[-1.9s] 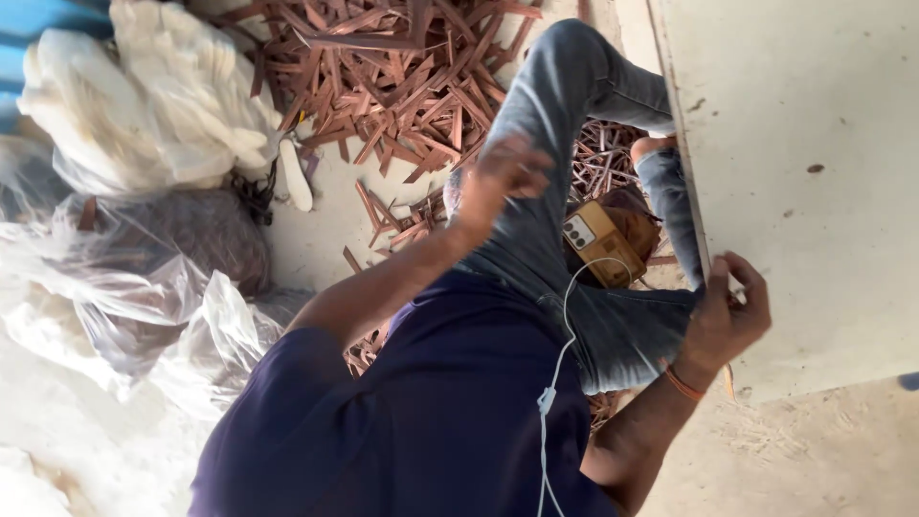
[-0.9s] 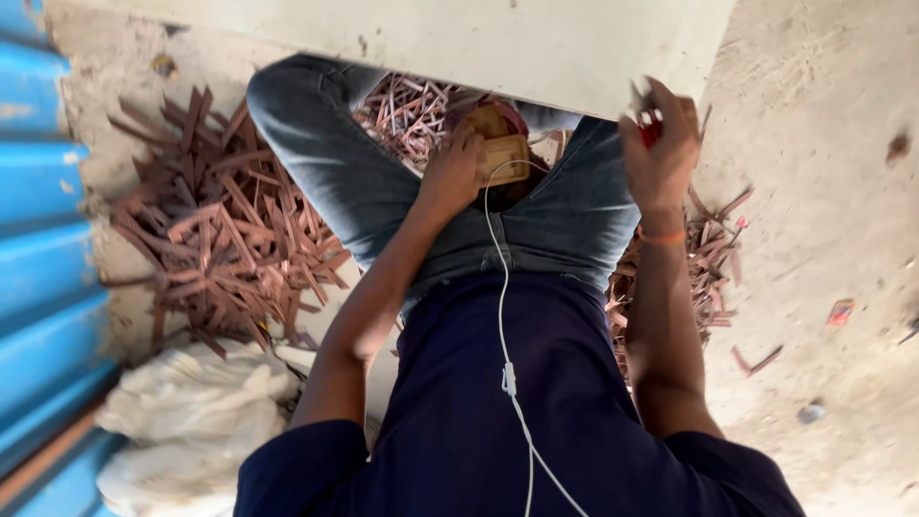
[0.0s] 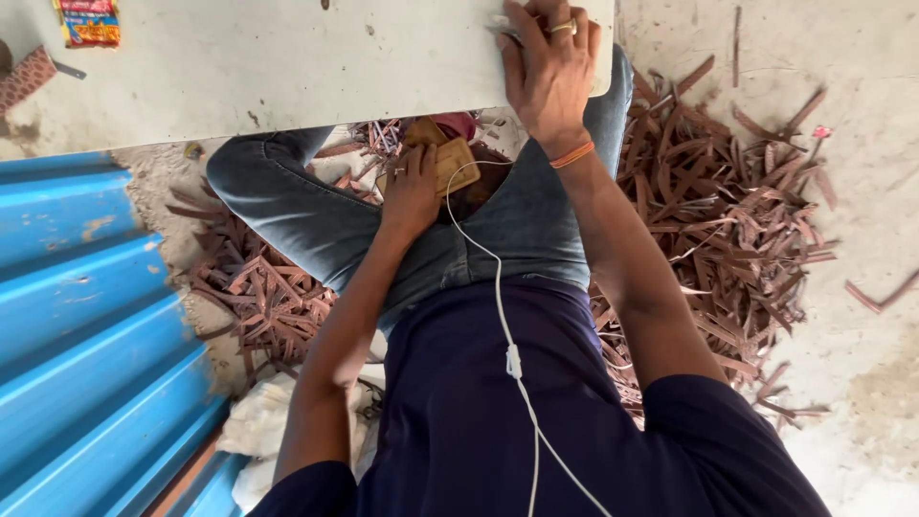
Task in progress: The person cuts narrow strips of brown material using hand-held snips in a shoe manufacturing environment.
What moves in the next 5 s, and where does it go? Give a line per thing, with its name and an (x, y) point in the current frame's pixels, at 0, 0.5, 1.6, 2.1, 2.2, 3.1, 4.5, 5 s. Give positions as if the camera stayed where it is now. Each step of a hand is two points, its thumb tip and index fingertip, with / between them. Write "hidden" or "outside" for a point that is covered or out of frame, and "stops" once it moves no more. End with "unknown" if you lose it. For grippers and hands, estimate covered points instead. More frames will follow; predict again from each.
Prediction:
red-handled thread snips: (508, 29) (567, 105) stops
phone in a tan case: (445, 168) (436, 143) (521, 178) (547, 213) (538, 214) (509, 157) (495, 152) (472, 160)
left hand: (438, 193)/(429, 143) (433, 183)/(414, 111) (506, 213)/(508, 142) (526, 242)/(550, 176) (518, 241)/(540, 176) (488, 183)/(497, 119) (464, 179)/(484, 121) (441, 188)/(458, 126)
right hand: (502, 35)/outside (545, 96)/(566, 64) (513, 265)/(507, 277) (498, 315)/(497, 307) (499, 313)/(500, 303) (604, 227)/(639, 235) unknown

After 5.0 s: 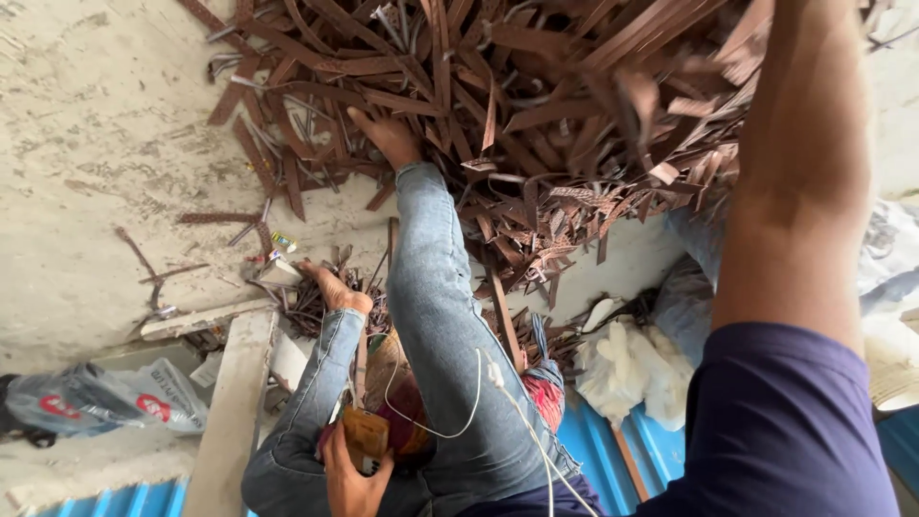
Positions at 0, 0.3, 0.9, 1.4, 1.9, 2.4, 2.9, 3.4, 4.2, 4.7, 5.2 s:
phone in a tan case: (363, 434) (360, 422) (368, 426) (373, 421) (369, 415) (374, 419) (437, 379) (431, 462) outside stops
bunch of brown strips: hidden hidden (604, 51) (605, 75) (629, 105) (637, 154) (854, 230) (876, 268) outside (74, 465) (81, 483)
left hand: (386, 456)/(335, 421) (386, 445)/(333, 412) (389, 446)/(338, 415) (396, 441)/(346, 410) (391, 439)/(341, 410) (391, 446)/(345, 421) (441, 408)/(406, 378) (429, 452)/(393, 409) outside outside/(42, 498) outside/(25, 510)

